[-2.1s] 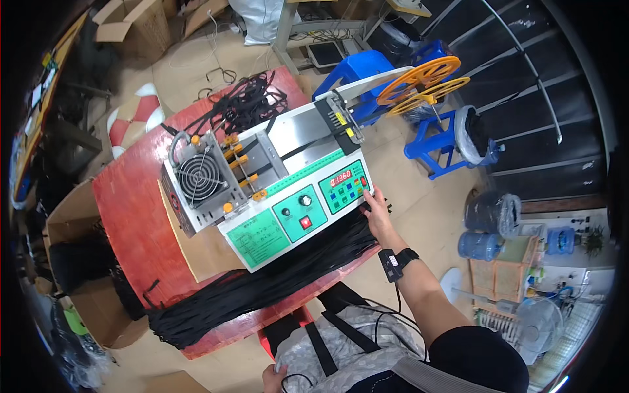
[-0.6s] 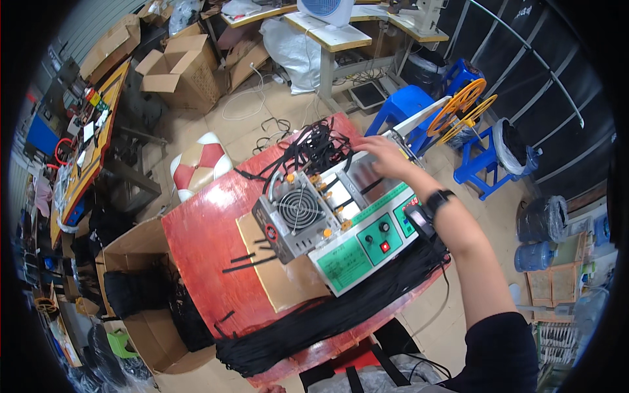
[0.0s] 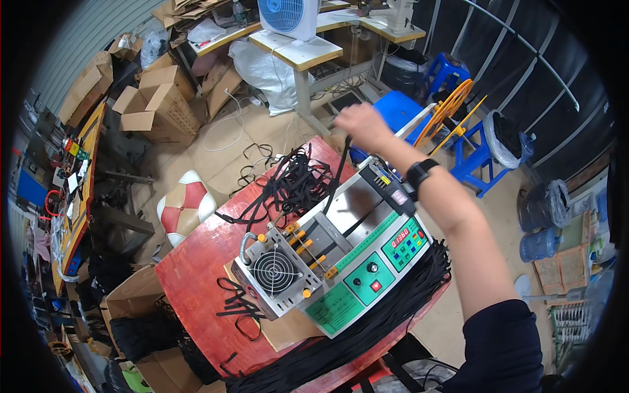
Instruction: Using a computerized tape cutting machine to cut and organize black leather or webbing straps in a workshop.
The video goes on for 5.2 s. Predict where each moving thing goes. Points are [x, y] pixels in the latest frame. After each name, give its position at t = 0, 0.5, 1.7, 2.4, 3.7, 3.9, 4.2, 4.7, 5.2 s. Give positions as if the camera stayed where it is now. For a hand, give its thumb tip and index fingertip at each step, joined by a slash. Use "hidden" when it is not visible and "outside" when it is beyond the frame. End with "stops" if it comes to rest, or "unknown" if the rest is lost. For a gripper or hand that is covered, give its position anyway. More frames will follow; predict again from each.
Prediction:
long black webbing strap: [339, 172] [358, 176] [346, 195] [346, 195] [346, 195] [415, 137] [473, 85] [453, 52] [461, 56]
long black webbing strap: [362, 219] [378, 160] [359, 209] stops
left hand: outside outside outside outside/[281, 392] [551, 115]/[546, 114] [537, 58]/[533, 56] [532, 54]/[530, 52] [504, 48]/[496, 48] [492, 35]/[492, 37]
right hand: [353, 130]/[344, 127] [373, 126]/[377, 124] [411, 237]/[414, 234] [429, 351]/[430, 341] [504, 309]/[503, 306] [519, 293]/[516, 293] [539, 256]/[536, 260] [537, 233]/[536, 237] [525, 209]/[524, 211]

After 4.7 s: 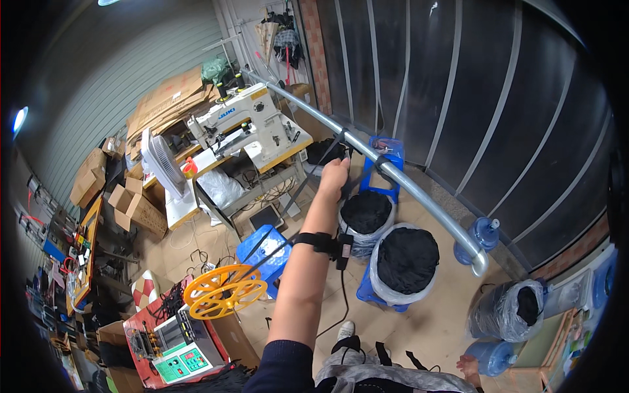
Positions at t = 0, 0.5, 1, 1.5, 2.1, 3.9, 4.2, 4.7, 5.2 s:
long black webbing strap: [314, 172] [314, 181] [313, 194] [293, 197] stops
left hand: [346, 160]/[342, 161] [336, 141]/[338, 141] [346, 157]/[350, 157] [299, 212]/[301, 209] [207, 277]/[204, 276] [203, 308]/[207, 311] [254, 316]/[257, 316] [304, 333]/[306, 332] [276, 360]/[278, 359]
right hand: [461, 363]/[458, 367] [424, 349]/[422, 351] [439, 351]/[435, 352] [434, 345]/[433, 347] [433, 342]/[433, 345] [442, 349]/[442, 353] [450, 325]/[450, 327] [454, 311]/[455, 311] [426, 304]/[426, 302]

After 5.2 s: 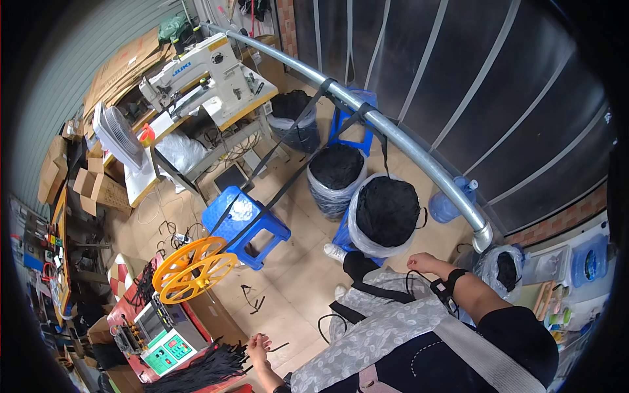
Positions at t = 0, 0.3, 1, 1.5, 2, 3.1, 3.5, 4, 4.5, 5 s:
left hand: [259, 335]/[261, 333] [261, 327]/[262, 325] [260, 310]/[263, 308] [281, 345]/[281, 343] [333, 372]/[328, 366] outside outside outside outside [108, 359]/[100, 342]
right hand: [409, 267]/[408, 265] [410, 265]/[410, 265] [421, 265]/[420, 267] [415, 261]/[415, 262] [408, 279]/[408, 278] [315, 326]/[318, 325] [269, 364]/[270, 361] [221, 376]/[223, 374] [179, 389]/[182, 387] [161, 385]/[163, 376]

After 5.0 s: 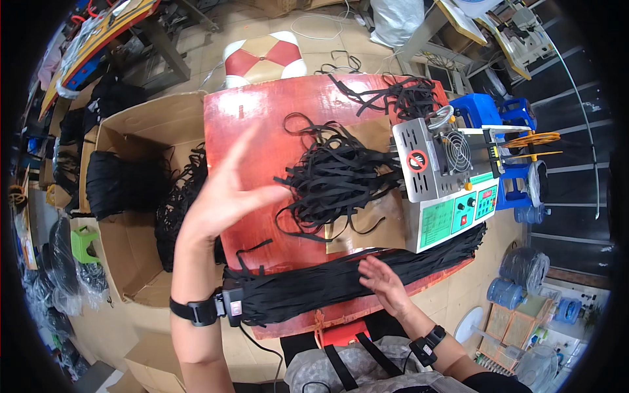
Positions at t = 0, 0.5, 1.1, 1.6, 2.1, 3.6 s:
bunch of cut black straps: [336, 179] [335, 165] [294, 205] [277, 211] [271, 215] [244, 207]
left hand: [285, 193]/[261, 123] [378, 198]/[374, 147] [315, 201]/[320, 180] [295, 165]/[286, 162] [289, 190]/[283, 182] [238, 151]/[244, 158]
right hand: [369, 280]/[369, 258] [371, 227]/[382, 210] [340, 203]/[341, 203] [331, 207]/[322, 206] [322, 203]/[310, 196] [297, 220]/[298, 219]

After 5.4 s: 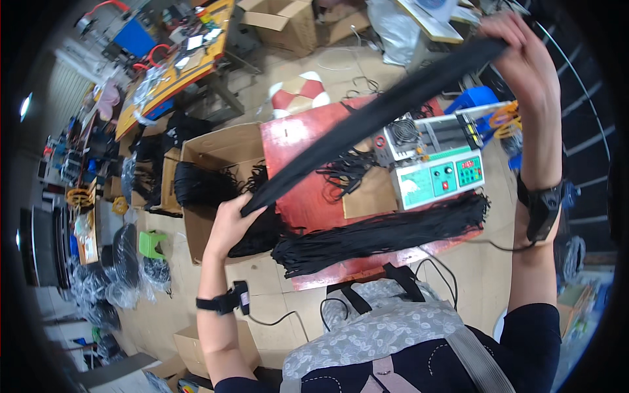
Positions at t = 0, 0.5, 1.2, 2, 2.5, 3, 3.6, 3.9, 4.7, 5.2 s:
red-handled scissors: hidden hidden hidden hidden hidden [462, 193] [517, 194] [473, 232] [298, 196] [304, 128]
bunch of cut black straps: [369, 120] [397, 254] [391, 246] hidden hidden hidden hidden hidden hidden hidden
left hand: [261, 210]/[257, 203] [255, 265]/[258, 259] [253, 257]/[252, 247] [338, 262]/[332, 234] [427, 254]/[438, 232] [439, 230]/[445, 210] [447, 231]/[452, 214] [429, 261]/[431, 248] [302, 202]/[298, 198] [301, 134]/[297, 129]
right hand: [524, 31]/[534, 48] [494, 231]/[495, 232] [485, 197]/[483, 196] [483, 214]/[484, 214] [472, 194]/[472, 197] [467, 199]/[469, 200] [520, 199]/[519, 200] [481, 226]/[481, 228] [357, 253]/[355, 251] [398, 267]/[395, 267]

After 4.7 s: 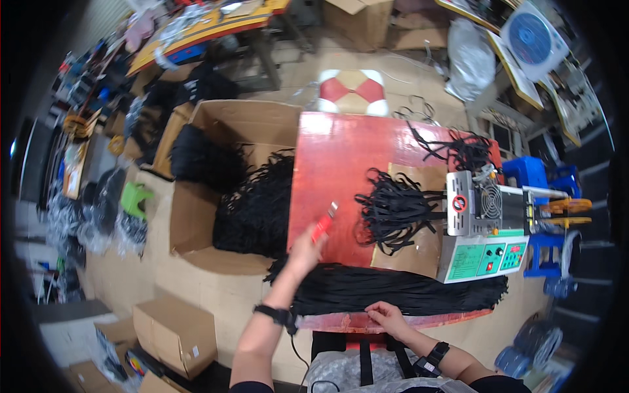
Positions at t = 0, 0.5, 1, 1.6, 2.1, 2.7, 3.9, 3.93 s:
red-handled scissors: [322, 226] [350, 136] stops
bunch of cut black straps: [395, 209] [395, 209] [395, 209] [383, 211] [359, 217] [317, 220] [171, 129] [170, 123]
left hand: [325, 236]/[321, 227] [344, 142]/[340, 133] [381, 179]/[373, 140] [424, 231]/[431, 186] [390, 224]/[392, 217] [322, 217]/[327, 203] [156, 149]/[168, 134] [143, 144]/[159, 131]
right hand: [369, 313]/[367, 309] [403, 332]/[399, 330] [401, 332]/[397, 331] [394, 341]/[392, 338] [391, 340]/[390, 336] [319, 228]/[340, 202] unknown

